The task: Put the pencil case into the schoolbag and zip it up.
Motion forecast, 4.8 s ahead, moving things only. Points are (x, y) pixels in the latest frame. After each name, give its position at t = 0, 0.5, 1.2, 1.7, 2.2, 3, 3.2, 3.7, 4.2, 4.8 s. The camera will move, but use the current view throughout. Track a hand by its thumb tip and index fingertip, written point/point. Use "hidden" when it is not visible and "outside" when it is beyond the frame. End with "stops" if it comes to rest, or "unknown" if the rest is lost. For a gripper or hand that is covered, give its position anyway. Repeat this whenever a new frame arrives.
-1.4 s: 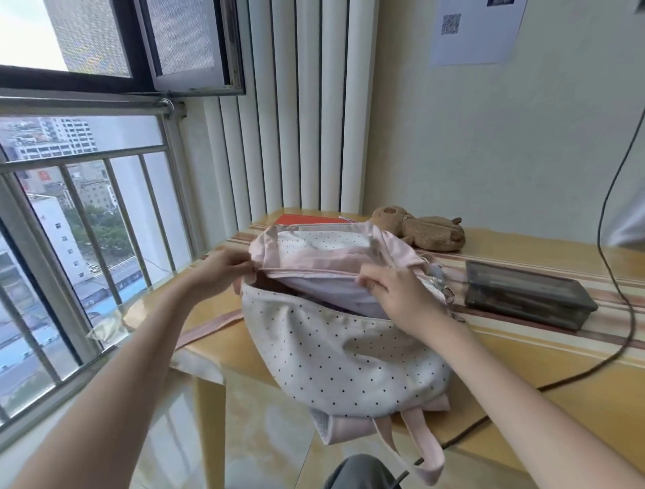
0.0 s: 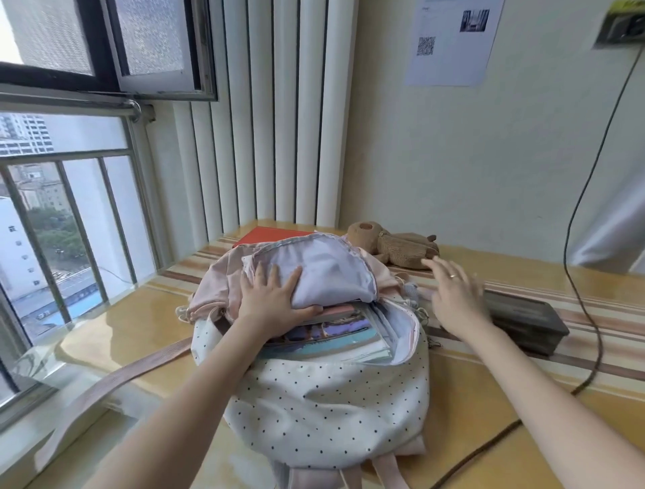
pink and white polka-dot backpack: (317, 353) (317, 353) (311, 349) (320, 348) (316, 352) (321, 339) (317, 338) (314, 353) (310, 341) (320, 347)
dark translucent pencil case: (516, 320) (499, 318) (462, 341) (334, 316) (315, 295) (322, 303) (322, 303) hidden hidden hidden
left hand: (320, 305)/(299, 262) (320, 306)/(300, 262) (311, 285)/(297, 278) (299, 199)/(284, 202) (298, 215)/(287, 221) (290, 259)/(297, 261) (263, 265)/(259, 262) (284, 381)/(267, 389) (264, 339)/(263, 332) (217, 335)/(200, 363)
right hand: (435, 291)/(423, 258) (461, 322)/(458, 276) (424, 324)/(460, 292) (305, 302)/(318, 271) (295, 264)/(300, 258) (347, 264)/(316, 238) (343, 260)/(338, 238) (367, 392)/(382, 394) (291, 364)/(294, 321) (228, 352)/(218, 310)

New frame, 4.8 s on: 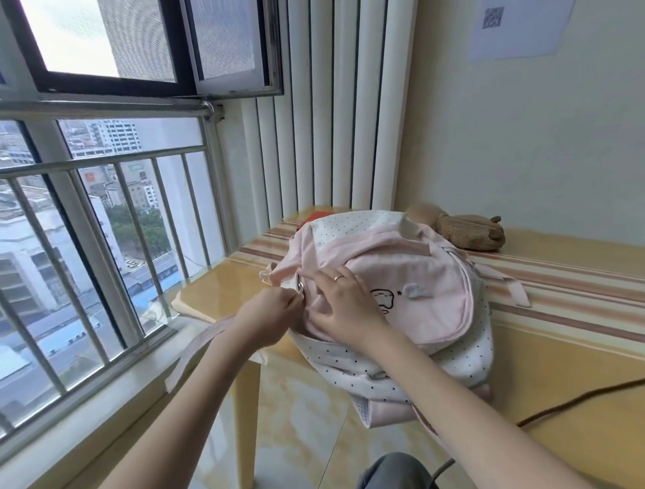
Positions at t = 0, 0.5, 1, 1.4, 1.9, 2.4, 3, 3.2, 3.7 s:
pink and white polka-dot backpack: (388, 308) (392, 304) (384, 306) (384, 309) (380, 307) (377, 313) (373, 315) stops
left hand: (297, 294)/(284, 317) (296, 295)/(312, 272) (301, 285)/(320, 275) (421, 297)/(393, 311) (450, 317)/(405, 321) (447, 315)/(426, 331) (417, 303)/(429, 308) (413, 309)/(428, 311) (408, 301)/(423, 299)
right hand: (309, 306)/(299, 272) (293, 279)/(291, 291) (438, 281)/(453, 328) (451, 281)/(458, 325) (471, 264)/(486, 294) (455, 262)/(452, 274) (446, 244)/(440, 255) (452, 244)/(447, 252) (451, 257)/(456, 271)

